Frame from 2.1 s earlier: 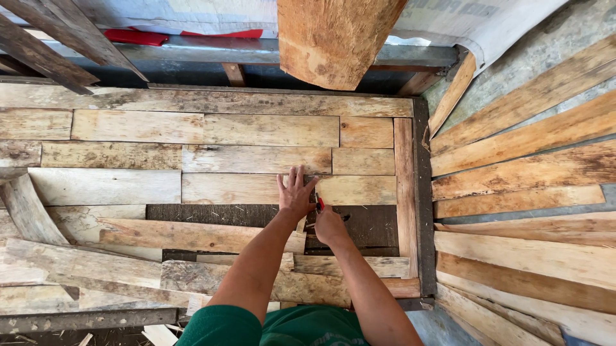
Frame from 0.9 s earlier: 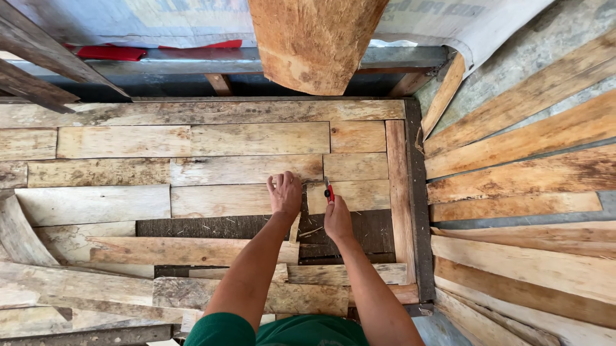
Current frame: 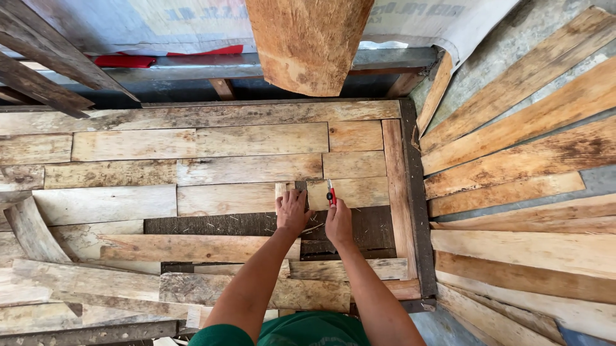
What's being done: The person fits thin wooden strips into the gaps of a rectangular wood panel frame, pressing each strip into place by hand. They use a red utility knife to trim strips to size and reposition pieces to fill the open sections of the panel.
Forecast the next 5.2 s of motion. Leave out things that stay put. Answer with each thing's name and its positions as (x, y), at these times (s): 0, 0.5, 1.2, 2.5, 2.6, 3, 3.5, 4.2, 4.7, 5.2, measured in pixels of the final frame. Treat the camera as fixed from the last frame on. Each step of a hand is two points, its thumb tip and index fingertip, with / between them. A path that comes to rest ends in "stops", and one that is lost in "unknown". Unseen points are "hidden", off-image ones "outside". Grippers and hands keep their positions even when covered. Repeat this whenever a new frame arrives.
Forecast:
small narrow veneer filler piece: (283, 192) (282, 193) (283, 197) (302, 198) stops
left hand: (313, 213)/(303, 189) (312, 213)/(304, 189) (289, 203)/(277, 196) (298, 197)/(293, 190) (304, 204)/(296, 191) (301, 218)/(301, 195) stops

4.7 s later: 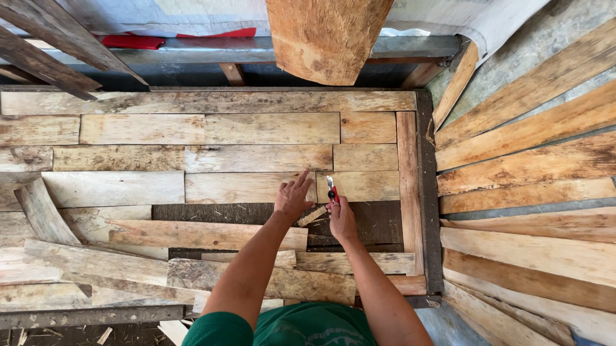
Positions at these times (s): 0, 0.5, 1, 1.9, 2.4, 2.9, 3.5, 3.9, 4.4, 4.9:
red utility knife: (332, 191) (332, 191) (332, 194) hidden hidden (298, 202) (325, 197) (332, 197) (321, 215) (322, 218)
left hand: (314, 208)/(310, 181) (313, 207)/(311, 181) (300, 204)/(288, 178) (297, 209)/(281, 180) (297, 209)/(283, 180) (295, 207)/(283, 180) (313, 208)/(305, 181) (312, 205)/(309, 180) (300, 211)/(301, 205) (293, 227)/(289, 222)
right hand: (335, 201)/(332, 199) (335, 201)/(331, 198) (334, 202)/(332, 201) (305, 214)/(296, 197) (307, 214)/(299, 196) (307, 215)/(298, 196) (329, 209)/(329, 190) (335, 208)/(336, 190) (320, 222)/(319, 210) (322, 225)/(328, 218)

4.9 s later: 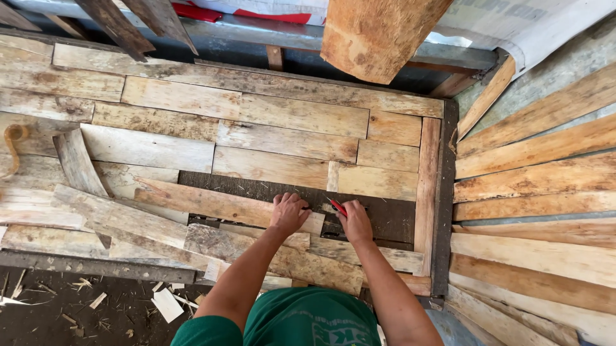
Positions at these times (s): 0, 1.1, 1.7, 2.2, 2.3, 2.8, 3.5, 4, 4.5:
red utility knife: (338, 207) (338, 216) (345, 229) (342, 287) (339, 296) (330, 270) (298, 239) (287, 228) (289, 178)
thin veneer offcut sliver: hidden (315, 232) (329, 246) (334, 319) (327, 341) hidden hidden hidden hidden
long reddish veneer strip with jagged end: (227, 207) (219, 233) (223, 233) (226, 237) (227, 239) (224, 234) (231, 227) (205, 189) (206, 151)
left hand: (309, 211)/(306, 207) (303, 220)/(306, 218) (323, 225)/(322, 223) (317, 257)/(317, 253) (314, 261)/(314, 258) (274, 260)/(269, 254) (214, 237)/(214, 223) (189, 199)/(188, 197) (182, 156)/(180, 156)
right hand: (337, 214)/(344, 208) (340, 227)/(344, 222) (339, 235)/(345, 229) (338, 305)/(343, 292) (336, 318)/(338, 303) (322, 278)/(325, 283) (284, 239)/(285, 232) (275, 220)/(276, 216) (283, 167)/(281, 170)

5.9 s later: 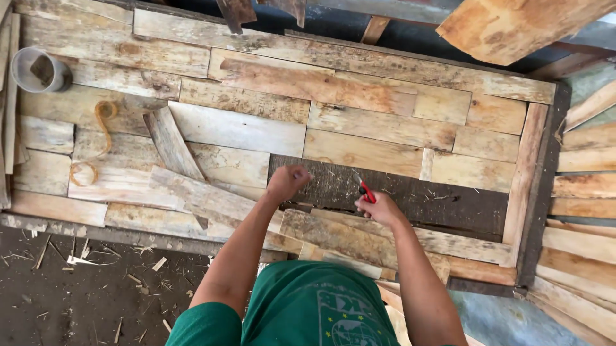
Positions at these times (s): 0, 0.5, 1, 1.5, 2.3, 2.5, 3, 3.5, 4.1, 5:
red utility knife: (367, 192) (365, 226) (378, 207) (407, 177) (405, 210) (398, 209) (381, 208) (374, 201) (362, 170) (365, 137)
dark mottled veneer strip: (362, 245) (361, 240) (375, 221) (382, 193) (366, 190) (360, 191) (358, 190) (363, 199) (358, 167) (360, 106)
left hand: (312, 176)/(305, 177) (310, 217)/(309, 210) (285, 178)/(297, 179) (315, 196)/(316, 197) (317, 203)/(325, 173) (314, 204)/(320, 171) (312, 199)/(320, 168) (319, 207)/(325, 171) (315, 181)/(319, 143) (314, 145)/(316, 127)
right hand: (357, 203)/(360, 205) (359, 239)/(368, 233) (372, 214)/(382, 211) (396, 180)/(397, 183) (393, 207)/(388, 217) (383, 211)/(385, 221) (366, 214)/(375, 219) (358, 216)/(379, 195) (359, 189)/(373, 153) (359, 143)/(367, 134)

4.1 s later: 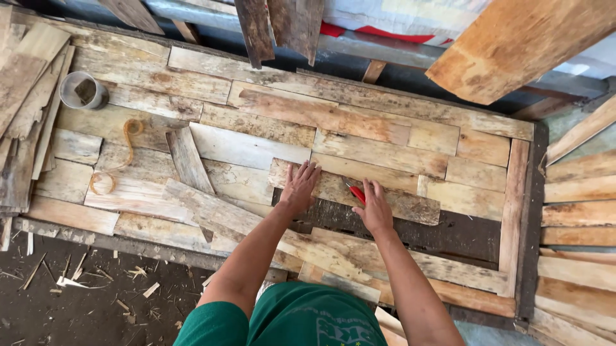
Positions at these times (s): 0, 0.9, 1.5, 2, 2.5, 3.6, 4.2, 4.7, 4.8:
red utility knife: (356, 192) (359, 163) (338, 239) (340, 244) (342, 235) (322, 239) (342, 201) (362, 146) (369, 130)
dark mottled veneer strip: (352, 191) (356, 138) stops
long pale veneer strip: (252, 227) (252, 227) (258, 230) (261, 228) (257, 226) (256, 224) (272, 184) (296, 137) (298, 118)
short pale rectangular veneer piece: (321, 278) (321, 278) (321, 278) (321, 278) (321, 278) (321, 278) (345, 238) (363, 170) (367, 164)
left hand: (312, 201)/(317, 166) (313, 169)/(316, 153) (293, 241)/(290, 235) (304, 240)/(300, 231) (296, 230)/(292, 231) (288, 228)/(283, 228) (307, 188)/(303, 186) (324, 136)/(323, 126) (328, 115)/(327, 110)
right hand: (353, 210)/(366, 177) (354, 169)/(361, 161) (331, 253)/(336, 246) (334, 253)/(341, 248) (339, 242)/(344, 245) (318, 258)/(327, 251) (338, 216)/(346, 207) (358, 157)/(367, 151) (366, 138)/(375, 130)

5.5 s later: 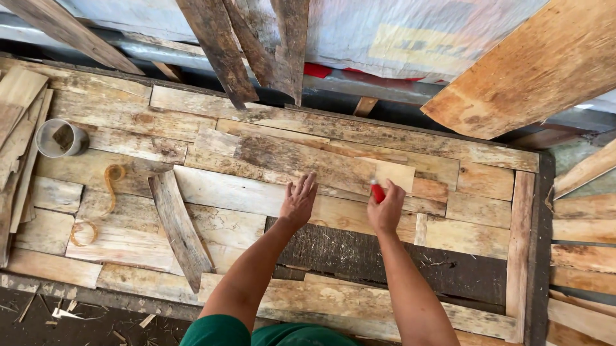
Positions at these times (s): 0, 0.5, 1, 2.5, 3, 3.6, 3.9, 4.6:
red utility knife: (377, 192) (384, 189) (399, 192) (408, 255) (407, 252) (410, 255) (410, 256) (409, 260)
dark mottled veneer strip: (322, 167) (323, 167) (331, 224) (332, 239) (331, 248) stops
left hand: (303, 201)/(315, 181) (315, 208)/(318, 190) (328, 213)/(328, 208) (277, 272)/(270, 261) (282, 278)/(271, 254) (285, 282)/(276, 256) stops
right hand: (372, 195)/(388, 180) (369, 186)/(374, 188) (386, 193)/(386, 181) (393, 256)/(397, 259) (393, 256)/(396, 255) (398, 257)/(402, 252) (397, 258)/(400, 254) (396, 263)/(400, 257)

